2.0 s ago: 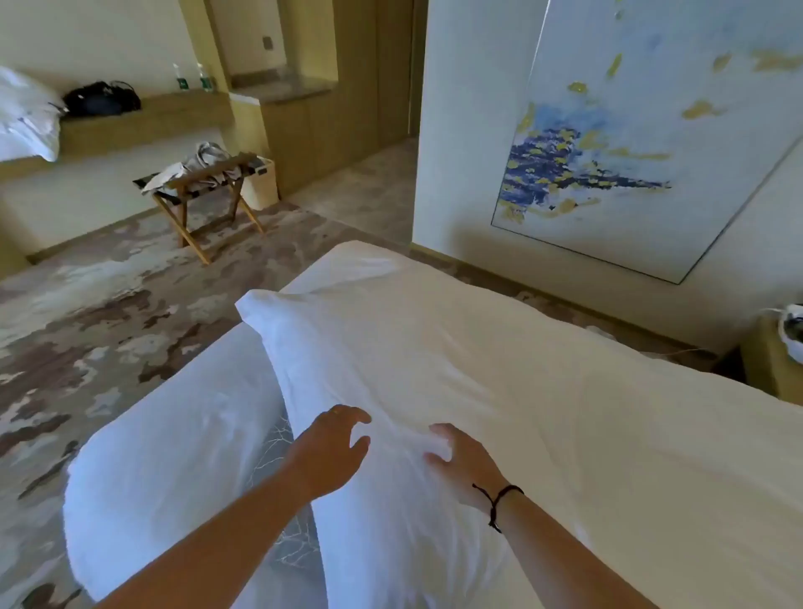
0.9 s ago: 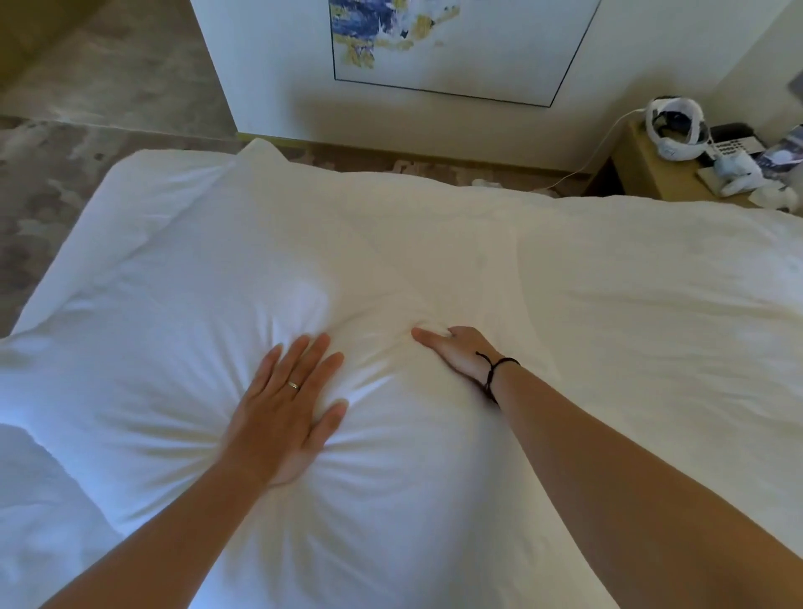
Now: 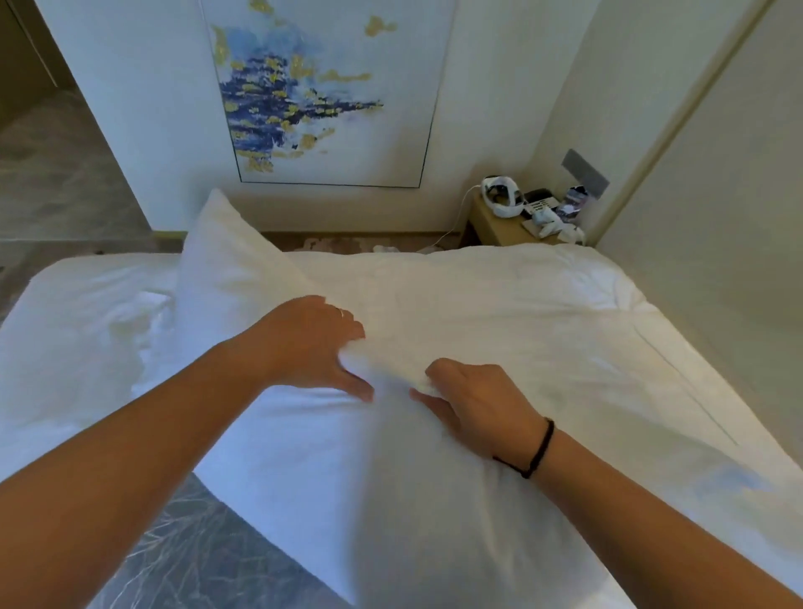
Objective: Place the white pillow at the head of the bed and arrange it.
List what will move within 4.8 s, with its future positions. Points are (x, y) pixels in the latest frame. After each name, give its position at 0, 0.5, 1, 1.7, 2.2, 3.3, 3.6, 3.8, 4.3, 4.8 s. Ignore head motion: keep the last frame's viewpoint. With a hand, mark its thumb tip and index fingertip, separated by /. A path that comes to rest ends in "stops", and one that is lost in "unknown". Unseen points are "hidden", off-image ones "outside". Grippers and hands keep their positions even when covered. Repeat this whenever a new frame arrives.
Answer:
large white pillow: (376, 433) (642, 476) (665, 479) (736, 400) outside (631, 360) stops
smaller white pillow: (153, 345) (153, 345) (153, 345) (153, 345) (153, 345) (153, 345) (153, 345) (153, 345) (153, 345) (329, 356)
left hand: (376, 392)/(363, 346) (636, 474)/(621, 462) (622, 462)/(597, 439) (702, 335)/(700, 333) outside (617, 359)/(603, 348) (436, 418)/(422, 406) (365, 449)/(352, 435) (348, 417)/(334, 403) (375, 428)/(359, 409)
right hand: (417, 390)/(441, 390) (712, 447)/(738, 446) (694, 457)/(675, 418) outside outside (662, 360)/(651, 346) (496, 414)/(485, 395) (436, 425)/(429, 402) (394, 395)/(380, 368) (410, 364)/(390, 357)

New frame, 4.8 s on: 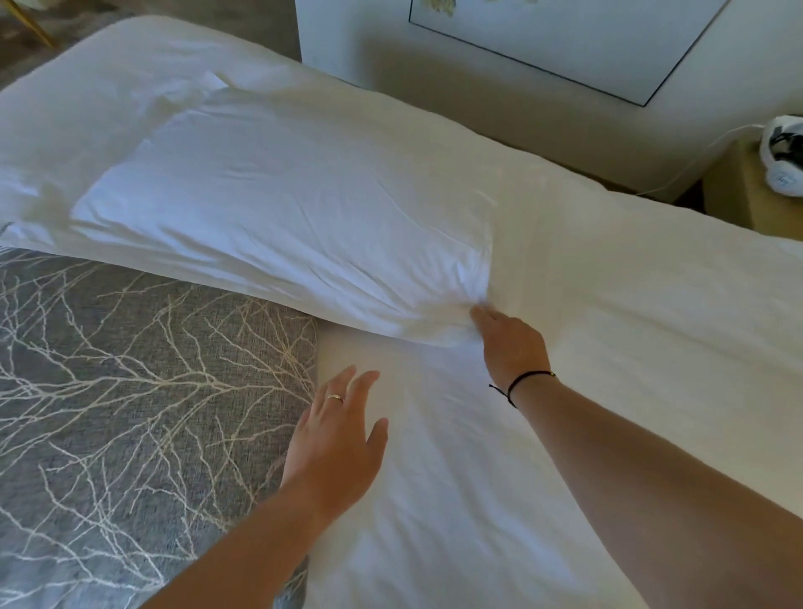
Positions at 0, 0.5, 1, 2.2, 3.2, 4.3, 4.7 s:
smaller white pillow: (307, 213) (334, 260) (681, 589) (726, 511) (692, 528) outside outside
left hand: (383, 413)/(374, 368) (408, 429)/(407, 335) outside outside (802, 530)/(792, 533) outside outside
right hand: (503, 337)/(477, 309) (499, 416)/(481, 421) unknown

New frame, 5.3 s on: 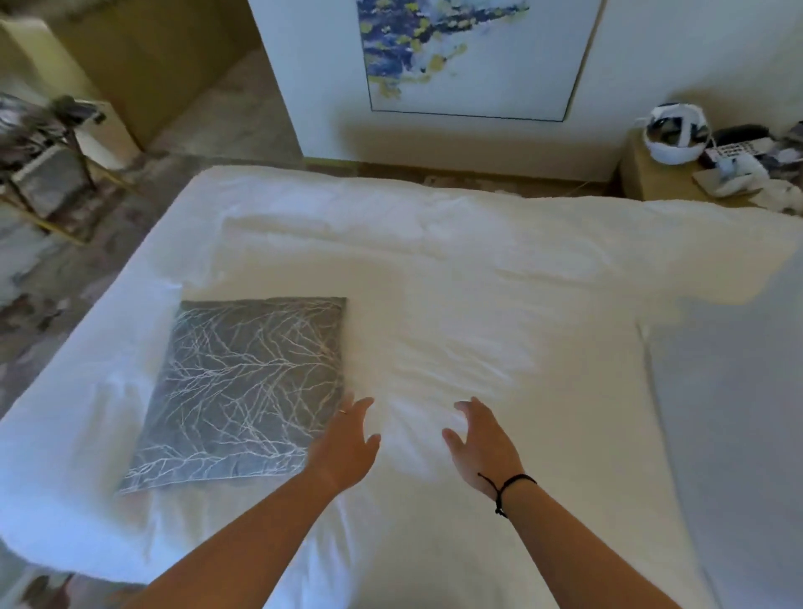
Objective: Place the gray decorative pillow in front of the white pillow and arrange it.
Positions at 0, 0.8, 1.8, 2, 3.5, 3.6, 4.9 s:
large white pillow: (780, 295) (780, 295) (780, 295) (780, 295) (780, 295) outside outside
gray branch-patterned pillow: (248, 387) (262, 388) (598, 394) (787, 459) outside stops
left hand: (375, 432)/(371, 396) (250, 439)/(247, 406) (673, 550)/(619, 394) outside outside outside outside
right hand: (445, 428)/(456, 401) (311, 417)/(320, 431) (712, 451)/(788, 490) outside outside outside outside

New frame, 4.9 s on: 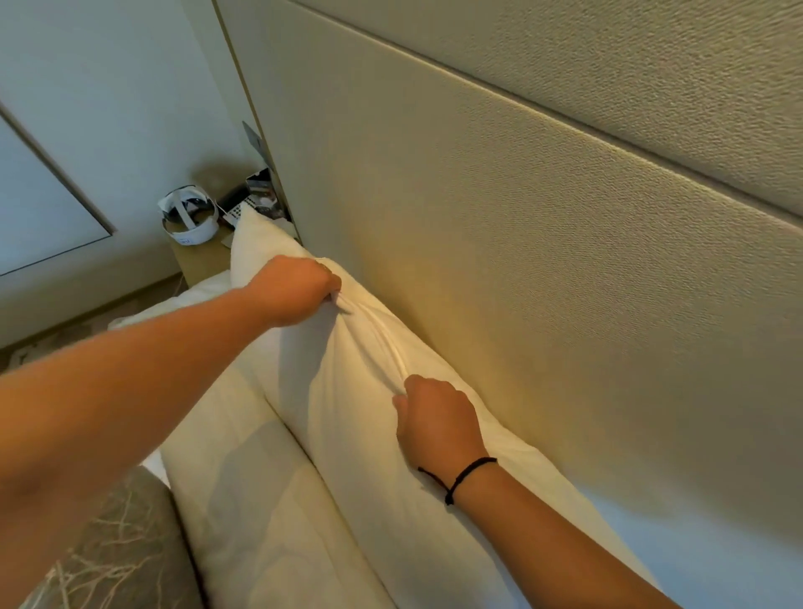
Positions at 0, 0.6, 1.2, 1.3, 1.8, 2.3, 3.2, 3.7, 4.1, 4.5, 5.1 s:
large white pillow: (383, 421) (395, 396) (407, 395) (412, 400) (405, 400) stops
smaller white pillow: (257, 502) (257, 502) (257, 502) (257, 502) (257, 502) (281, 532) (258, 494) (278, 504) (286, 494) (253, 448) (253, 448)
gray branch-patterned pillow: (119, 559) (119, 559) (119, 559) (119, 559) (119, 559) (119, 559) (119, 559) (119, 559) (119, 559) (119, 559) outside
left hand: (328, 292)/(331, 296) (411, 348)/(420, 340) (465, 350)/(473, 354) (472, 351)/(485, 348) (338, 390)/(346, 387) (263, 463)/(284, 449) (237, 422)/(247, 416) (278, 414)/(272, 416) (267, 431)/(280, 416) (121, 469)/(124, 434) outside
right hand: (403, 392)/(411, 409) (470, 428)/(493, 412) (533, 463)/(553, 401) (573, 456)/(561, 414) (449, 530)/(453, 495) (331, 593)/(353, 602) (284, 556)/(317, 520) (349, 593)/outside (372, 603)/outside outside outside

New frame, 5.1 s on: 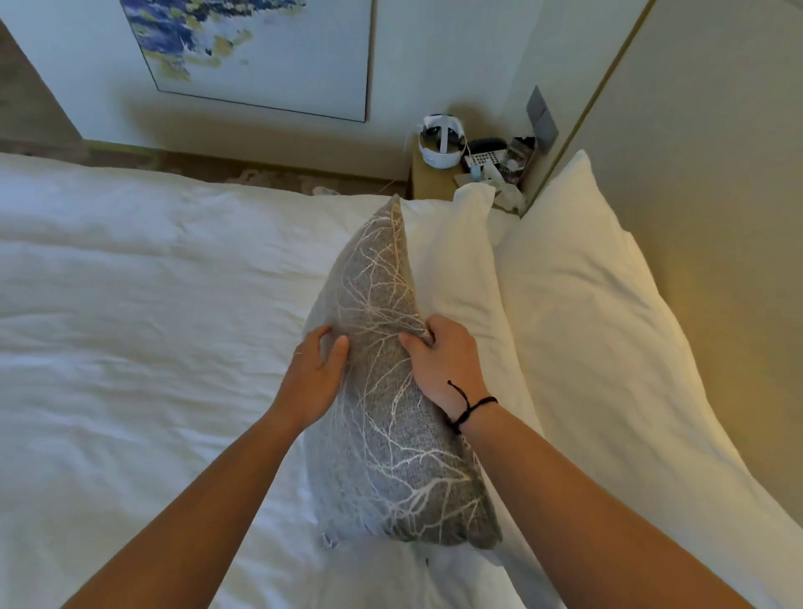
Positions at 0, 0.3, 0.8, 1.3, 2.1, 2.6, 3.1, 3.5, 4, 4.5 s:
smaller white pillow: (483, 345) (483, 345) (483, 345) (483, 345) (504, 390) (498, 395) (498, 395) (475, 331) (468, 306) (472, 301)
gray branch-patterned pillow: (389, 389) (363, 398) (462, 370) (433, 378) (419, 351) (411, 354) (391, 349) stops
left hand: (344, 336)/(329, 322) (358, 357)/(333, 343) (465, 326)/(431, 318) (467, 340)/(434, 310) (561, 433)/(537, 382) (554, 404)/(526, 361) (539, 276)/(526, 255) (516, 229)/(500, 209) (509, 191)/(498, 184) (515, 166)/(508, 172)
right hand: (403, 330)/(424, 347) (422, 347)/(433, 363) (518, 315)/(539, 337) (505, 361)/(510, 353) (620, 602)/outside (602, 538)/(605, 502) (541, 340)/(542, 325) (521, 279)/(522, 290) (516, 275)/(516, 280) (526, 296)/(533, 299)

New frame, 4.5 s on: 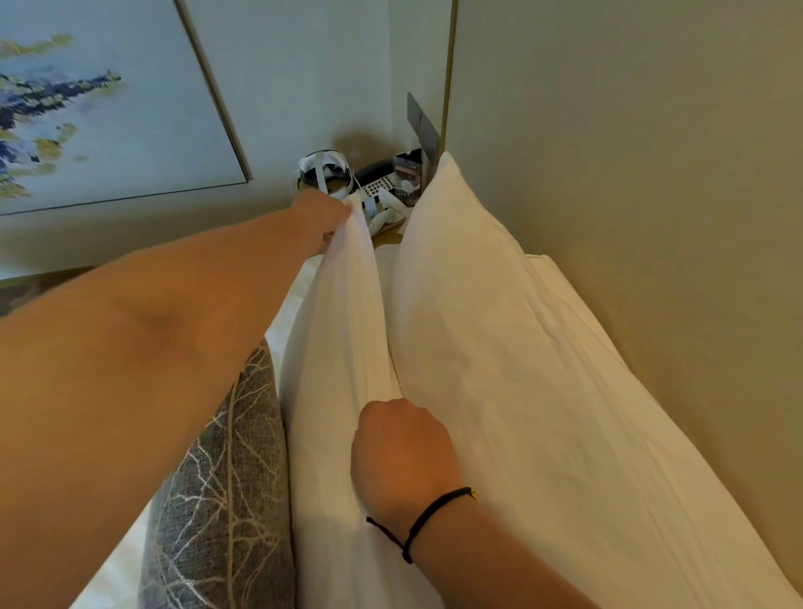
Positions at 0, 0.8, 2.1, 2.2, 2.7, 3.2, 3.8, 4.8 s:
smaller white pillow: (345, 414) (350, 445) (348, 411) (352, 413) (353, 460) (369, 584) outside outside
left hand: (345, 206)/(339, 217) (357, 250)/(342, 224) (344, 200)/(338, 210) (339, 203)/(340, 206) (386, 306)/(393, 311) (390, 437)/(398, 438) (423, 582)/(429, 566) (394, 580)/(397, 577)
right hand: (376, 430)/(373, 449) (355, 483)/(386, 498) (414, 427)/(393, 407) (423, 421)/(405, 407) (381, 464)/(380, 476) outside outside outside

